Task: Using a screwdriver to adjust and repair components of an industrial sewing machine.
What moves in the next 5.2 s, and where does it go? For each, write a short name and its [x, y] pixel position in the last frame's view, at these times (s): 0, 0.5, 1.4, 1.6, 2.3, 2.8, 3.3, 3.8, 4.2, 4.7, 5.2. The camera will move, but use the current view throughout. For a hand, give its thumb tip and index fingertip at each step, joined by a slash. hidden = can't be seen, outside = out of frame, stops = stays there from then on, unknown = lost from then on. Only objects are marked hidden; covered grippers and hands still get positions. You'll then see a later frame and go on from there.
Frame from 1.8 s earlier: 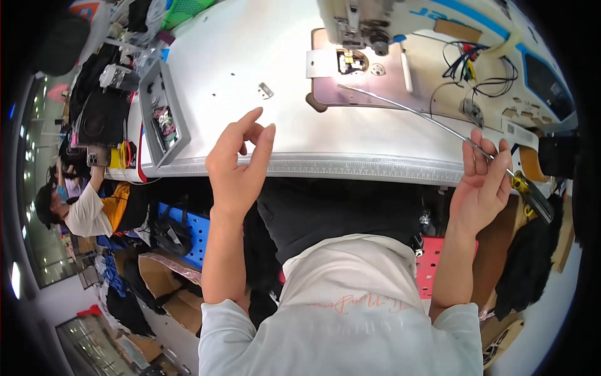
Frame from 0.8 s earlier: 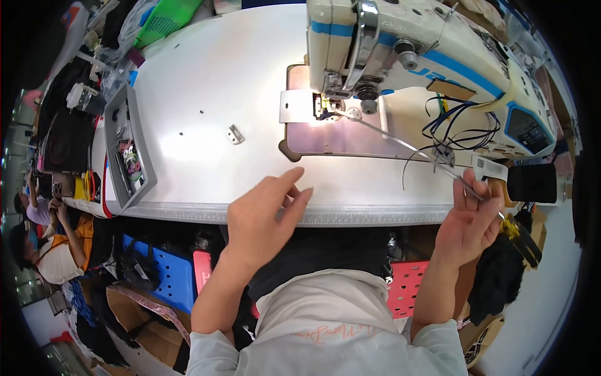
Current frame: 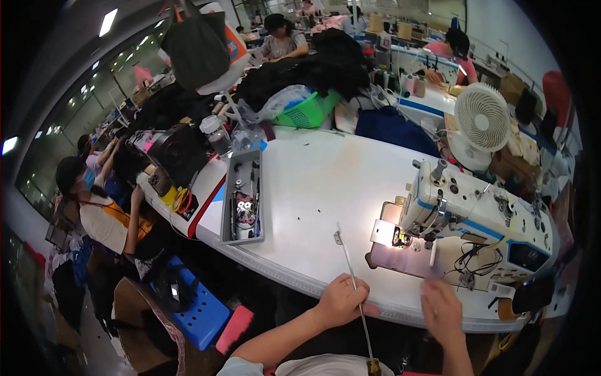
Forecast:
long screwdriver with black and yellow handle: [358, 299] [359, 292] [350, 285] [348, 280] [344, 268] [337, 264] [334, 266] stops
white-handled pick tool: [433, 253] [434, 253] [437, 254] [439, 252] [426, 243] [430, 252] [428, 255] [424, 254] [420, 255] [419, 256] [422, 249]
dark blue lint clump: hidden hidden hidden hidden [403, 245] [405, 252] [404, 255] [399, 256] [397, 251] [381, 259] [373, 246]
left hand: [375, 310]/[362, 297] [375, 296]/[365, 287] [372, 304]/[355, 291] [372, 307]/[353, 294] [367, 308]/[354, 289] [364, 308]/[354, 290] [363, 310]/[353, 290] [364, 307]/[353, 290] stops
right hand: [425, 300]/[426, 287] [418, 265]/[424, 252] [437, 260]/[439, 252] [444, 252]/[445, 245] [445, 244]/[439, 242] [452, 259]/[450, 255] [455, 260]/[455, 254] [456, 256]/[454, 250] [464, 250]/[456, 241] [453, 256]/[451, 250] [436, 248]/[431, 242]

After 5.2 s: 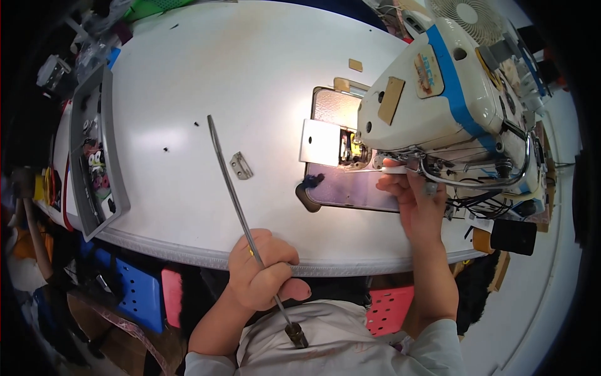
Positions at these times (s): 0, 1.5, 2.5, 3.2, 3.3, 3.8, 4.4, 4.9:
long screwdriver with black and yellow handle: [248, 235] [284, 238] [260, 261] [275, 255] [281, 258] [214, 290] [183, 291] [188, 299]
white-handled pick tool: [389, 170] [390, 177] [421, 191] [413, 171] hidden hidden hidden hidden
left hand: [314, 296]/[288, 268] [323, 270]/[297, 263] [291, 260]/[278, 257] [294, 234]/[293, 243] [299, 237]/[297, 245] [244, 282]/[240, 285] [213, 291]/[214, 291] [193, 291]/[203, 278]
right hand: [413, 171]/[403, 160] [403, 186]/[402, 169] [410, 181]/[413, 164] [380, 188]/[394, 162] [381, 186]/[396, 161] [384, 181]/[400, 154] [388, 184]/[402, 159] [372, 181]/[389, 157]

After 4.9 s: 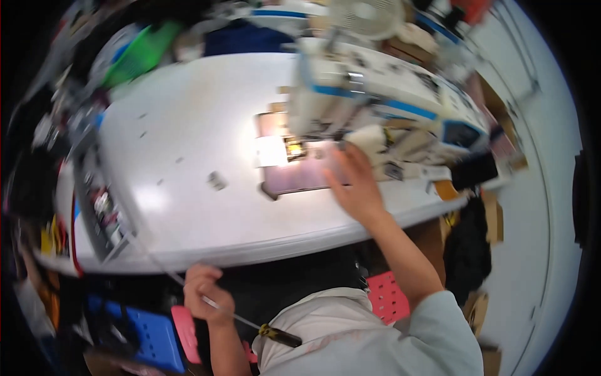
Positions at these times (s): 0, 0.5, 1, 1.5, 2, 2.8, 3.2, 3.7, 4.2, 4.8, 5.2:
long screwdriver with black and yellow handle: [199, 295] [228, 308] [230, 280] [218, 270] [233, 236] [235, 249] [202, 254] [211, 265] [220, 247] [241, 200] [252, 173]
small metal needle plate: [217, 180] [217, 180] [217, 180] [217, 180] [217, 180] [217, 180] [217, 180] [217, 180] [223, 173] [311, 177] [313, 168]
left hand: [203, 283]/[209, 278] [203, 276]/[211, 276] [255, 262]/[250, 268] [258, 268]/[250, 272] [272, 247]/[254, 249] [267, 265]/[250, 264] [248, 262]/[239, 268] [215, 246]/[226, 259] [225, 220]/[228, 231] [252, 162]/[242, 160] [255, 139]/[251, 129]
right hand: [329, 173]/[337, 149] [318, 204]/[320, 185] [342, 197]/[339, 185] [345, 195]/[340, 189] [351, 193]/[346, 188] [347, 200]/[339, 193] [346, 201]/[340, 194] [312, 219]/[312, 209] [221, 183]/[233, 167] [311, 184]/[309, 170] [312, 180]/[313, 163]

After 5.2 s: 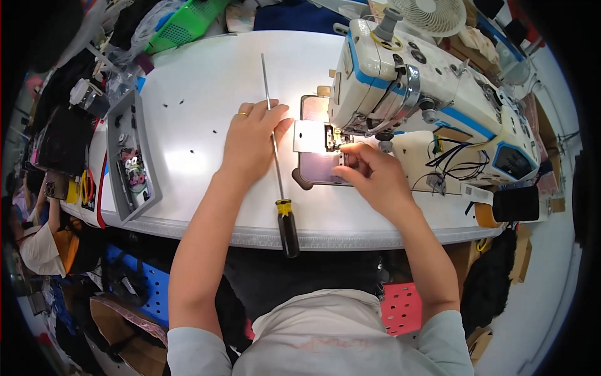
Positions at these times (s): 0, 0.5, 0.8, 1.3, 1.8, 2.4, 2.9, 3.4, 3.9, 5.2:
small metal needle plate: [344, 161] [347, 160] [345, 160] [344, 152] [352, 151] [350, 152] [351, 151] [352, 148] hidden hidden
left hand: [288, 122]/[284, 110] [271, 126]/[286, 107] [268, 126]/[286, 102] [262, 125]/[283, 106] [244, 148]/[242, 129] [194, 150]/[189, 151] [243, 154]/[239, 151] [331, 156]/[327, 151] [341, 160]/[336, 158] [337, 169]/[335, 162]
right hand: [342, 173]/[346, 155] [347, 175]/[352, 152] [347, 175]/[351, 150] [346, 166]/[351, 147] [356, 160]/[363, 144] [355, 166]/[360, 145] [357, 161]/[362, 143] [359, 158]/[360, 139] [353, 165]/[356, 159] [348, 171]/[346, 161]

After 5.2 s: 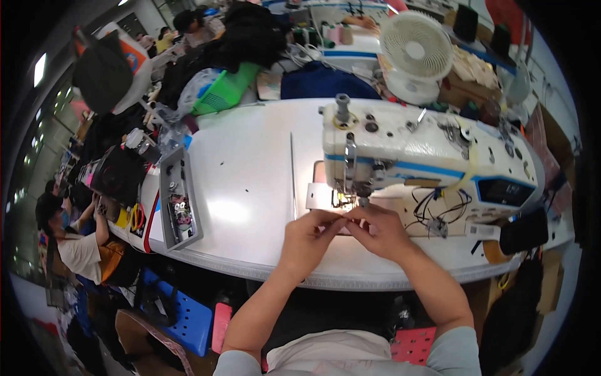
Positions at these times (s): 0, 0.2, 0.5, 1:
left hand: [340, 222]/[339, 217] [335, 222]/[334, 218] [330, 221]/[328, 216] [322, 211]/[320, 208]
right hand: [351, 223]/[349, 215] [345, 229]/[340, 218] [348, 223]/[348, 212] [383, 201]/[386, 197]

